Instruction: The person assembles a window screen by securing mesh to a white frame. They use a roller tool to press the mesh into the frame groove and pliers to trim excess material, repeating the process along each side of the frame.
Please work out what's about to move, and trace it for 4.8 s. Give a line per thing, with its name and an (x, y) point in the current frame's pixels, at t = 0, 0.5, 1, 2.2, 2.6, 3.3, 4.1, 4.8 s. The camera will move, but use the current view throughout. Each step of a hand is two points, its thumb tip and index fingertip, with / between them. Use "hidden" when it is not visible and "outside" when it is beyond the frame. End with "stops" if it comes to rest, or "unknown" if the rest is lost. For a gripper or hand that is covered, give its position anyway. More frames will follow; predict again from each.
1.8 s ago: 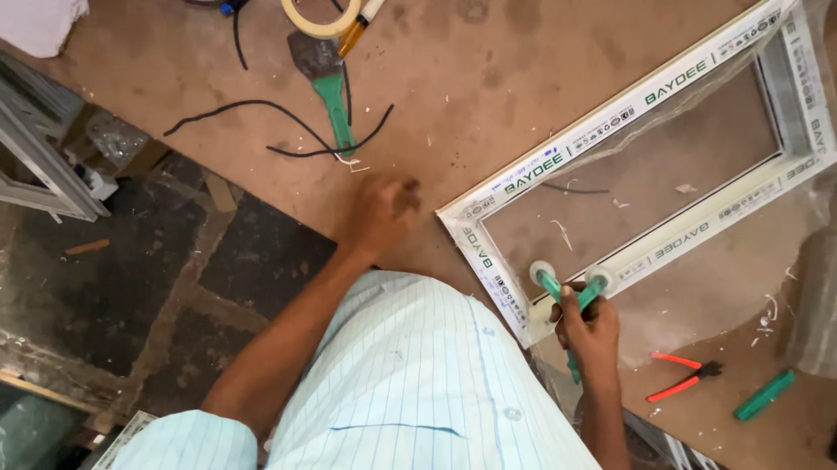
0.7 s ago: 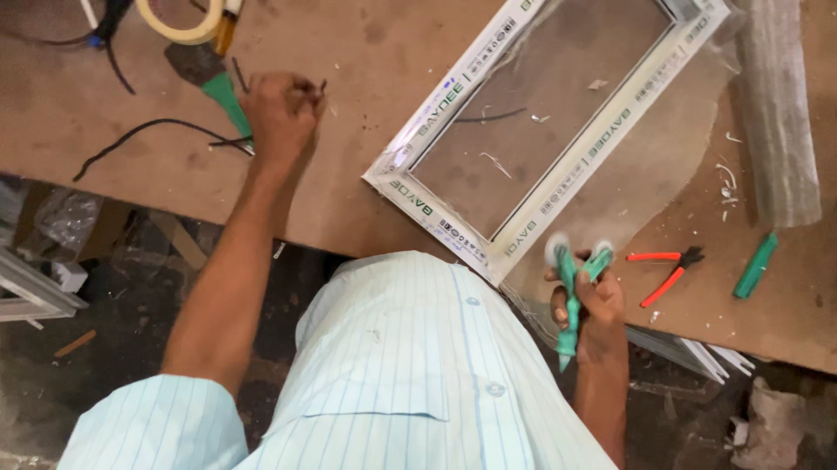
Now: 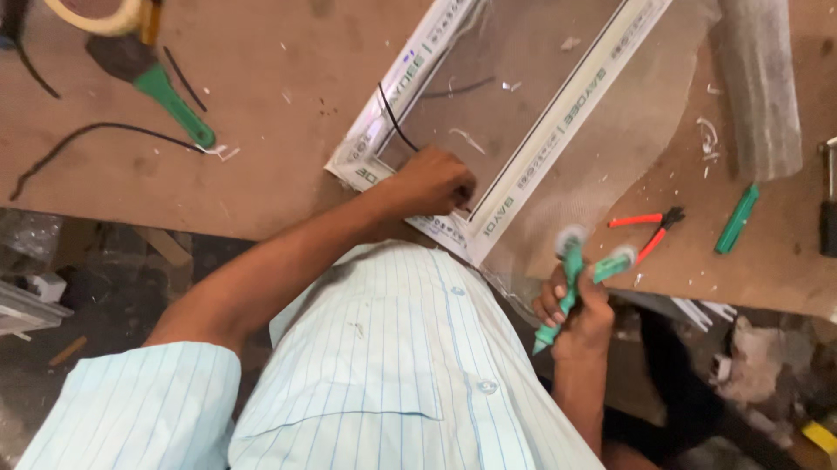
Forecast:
green two-wheel spline roller: (574, 285) (535, 223) (515, 225) (498, 225) stops
black rubber spline cord: (399, 131) (422, 140) (427, 140) (430, 145) (430, 150) (430, 148) (437, 147) (427, 154)
left hand: (459, 200)/(463, 198) (479, 187)/(482, 183) (483, 184)/(486, 182) (485, 189)/(492, 184) (474, 205)/(482, 199) (483, 197)/(488, 195) (488, 198)/(487, 193) (481, 200)/(488, 190)
right hand: (593, 266)/(563, 261) (524, 225)/(541, 231) (512, 233)/(521, 224) (501, 237)/(513, 225) stops

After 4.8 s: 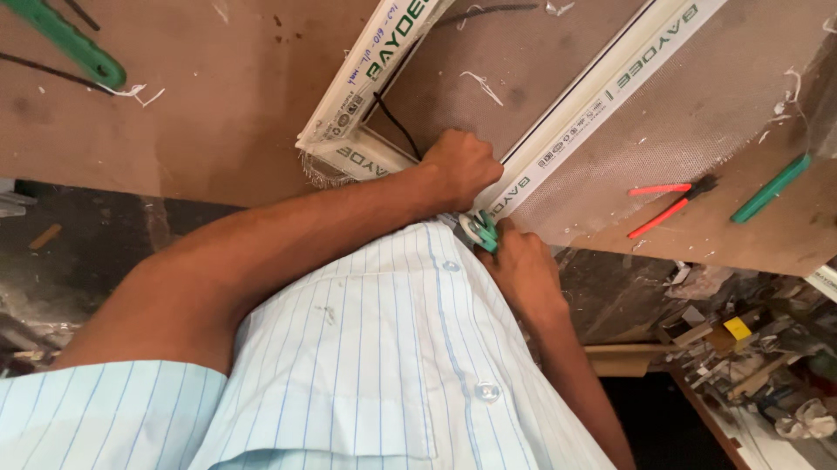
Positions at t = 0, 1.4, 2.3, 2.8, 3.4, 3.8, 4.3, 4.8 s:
left hand: (465, 194)/(475, 180) (473, 193)/(474, 188) (467, 195)/(471, 189) (467, 193)/(466, 190) (462, 193)/(462, 189) stops

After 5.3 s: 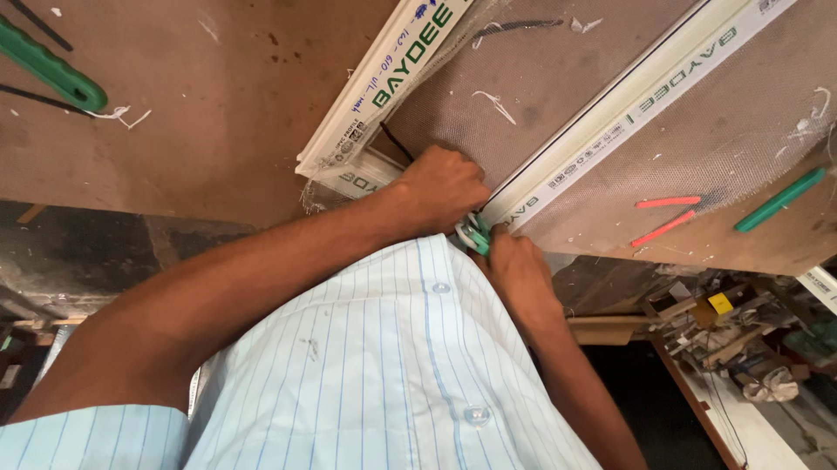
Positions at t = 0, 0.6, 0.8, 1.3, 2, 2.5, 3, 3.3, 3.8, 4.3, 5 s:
green two-wheel spline roller: (476, 236) (475, 235) (474, 233) (471, 226) (470, 232) (465, 228) (464, 226) (463, 224) (459, 218) (402, 178) (483, 216)
black rubber spline cord: (396, 142) (398, 141) (398, 141) (397, 135) (449, 188) (442, 178) (426, 177) (425, 175) (426, 169) (389, 151) (444, 154)
white window frame with mesh: (539, 61) (539, 61) (539, 61) (539, 61) (570, 54) (573, 52) (579, 51) (582, 53) (592, 54) (617, 48) (624, 37)
left hand: (464, 207)/(462, 200) (462, 207)/(460, 200) (460, 206)/(460, 200) (459, 201)/(463, 193) (405, 168)/(402, 159) (390, 150)/(415, 112) (397, 174)/(414, 114) (383, 173)/(412, 105) (378, 158)/(409, 100) (376, 157)/(417, 96) (383, 155)/(409, 109)
right hand: (475, 252)/(496, 245) (477, 249)/(496, 244) (475, 247)/(493, 241) (475, 249)/(493, 242) (464, 250)/(490, 233) (461, 243)/(486, 234) (464, 233)/(486, 231) (465, 229)/(483, 234) (472, 216)/(477, 224) (411, 199)/(426, 177) (482, 225)/(490, 216)

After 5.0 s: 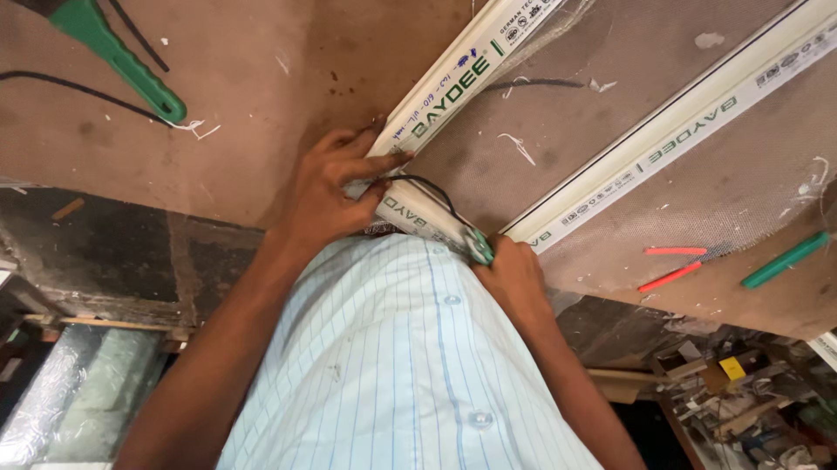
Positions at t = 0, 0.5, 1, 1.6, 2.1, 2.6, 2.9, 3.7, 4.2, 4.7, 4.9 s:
green two-wheel spline roller: (477, 247) (468, 238) (467, 238) (462, 235) (465, 234) (483, 247) (475, 237) (420, 203) (428, 198) (477, 223) (469, 218)
black rubber spline cord: (438, 191) (416, 199) (415, 197) (414, 195) (418, 197) (418, 198) (413, 200) (390, 179) (393, 184) (402, 196) (395, 197)
white window frame with mesh: (595, 98) (598, 97) (598, 100) (597, 95) (609, 95) (607, 85) (614, 100) (614, 81) (629, 60) (611, 73) (603, 67)
left hand: (384, 189)/(408, 151) (386, 200)/(385, 184) (382, 194)/(387, 177) (379, 189)/(390, 166) (365, 181)/(386, 159) (359, 178)/(384, 154) (375, 176)/(393, 157) (367, 170)/(387, 147) (368, 174)/(390, 144) (362, 171)/(377, 140) (361, 165)/(370, 137)
right hand: (476, 256)/(484, 247) (468, 250)/(486, 244) (463, 249)/(476, 240) (465, 242)/(472, 236) (460, 240)/(472, 234) (470, 257)/(487, 252) (467, 245)/(482, 240) (424, 218)/(431, 190) (413, 206)/(433, 209) (465, 237)/(485, 233) (462, 232)/(483, 229)

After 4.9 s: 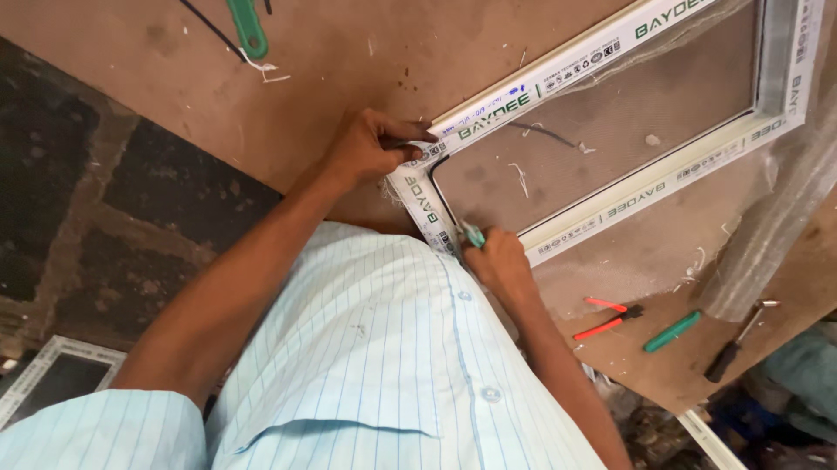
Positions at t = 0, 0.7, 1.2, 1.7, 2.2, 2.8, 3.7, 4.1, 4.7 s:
green two-wheel spline roller: (473, 235) (449, 210) (443, 202) (455, 196) (451, 197) (453, 195) (458, 203) (450, 205) (456, 199)
black rubber spline cord: (437, 191) (429, 190) (418, 196) (422, 196) (416, 197) (419, 189) (423, 206) (418, 209) (427, 199)
white window frame with mesh: (611, 137) (612, 141) (604, 138) (598, 140) (595, 131) (606, 143) (592, 147) (593, 148) (605, 162)
left hand: (416, 157)/(435, 135) (408, 158)/(421, 144) (406, 165)/(426, 152) (405, 162)/(419, 149) (404, 168)/(419, 155) (403, 157)/(422, 148) (407, 161)/(418, 151) (406, 168)/(420, 160) (413, 160)/(426, 152)
right hand: (467, 244)/(482, 248) (438, 207)/(454, 214) (428, 201)/(447, 210) (439, 206)/(458, 210) (431, 203)/(449, 206) (431, 204)/(442, 215) (438, 208)/(463, 223) (438, 205)/(461, 205) (439, 207)/(450, 215)

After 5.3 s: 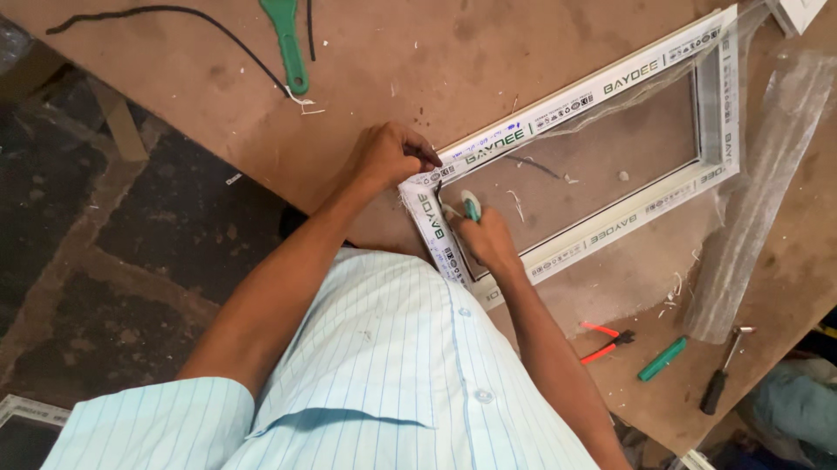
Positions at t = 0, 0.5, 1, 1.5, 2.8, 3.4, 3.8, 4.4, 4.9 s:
green two-wheel spline roller: (469, 209) (463, 194) (466, 200) (530, 213) (636, 297) (630, 288) stops
black rubber spline cord: (443, 217) (444, 219) (444, 207) (458, 221) (459, 202) (469, 211) (469, 219) (458, 214) (466, 218)
white window frame with mesh: (582, 163) (581, 161) (594, 162) (585, 166) (595, 171) (566, 177) (575, 182) (578, 168) (591, 171)
red-handled cutting pliers: (608, 341) (608, 341) (608, 341) (608, 341) (608, 341) (608, 341) (605, 337) (624, 390) (698, 449)
left hand: (425, 166)/(436, 159) (424, 173)/(436, 163) (433, 164)/(441, 154) (431, 152)/(440, 144) (433, 161)/(447, 149) (445, 167)/(451, 162) (443, 170)/(447, 158) (430, 163)/(427, 136) (435, 174)/(434, 149)
right hand: (454, 216)/(465, 233) (448, 202)/(468, 210) (447, 200)/(458, 209) (497, 196)/(499, 221) (622, 290)/(636, 293) (596, 327)/(616, 346) (589, 321)/(601, 340) (586, 371)/(596, 359) (604, 441)/(615, 430)

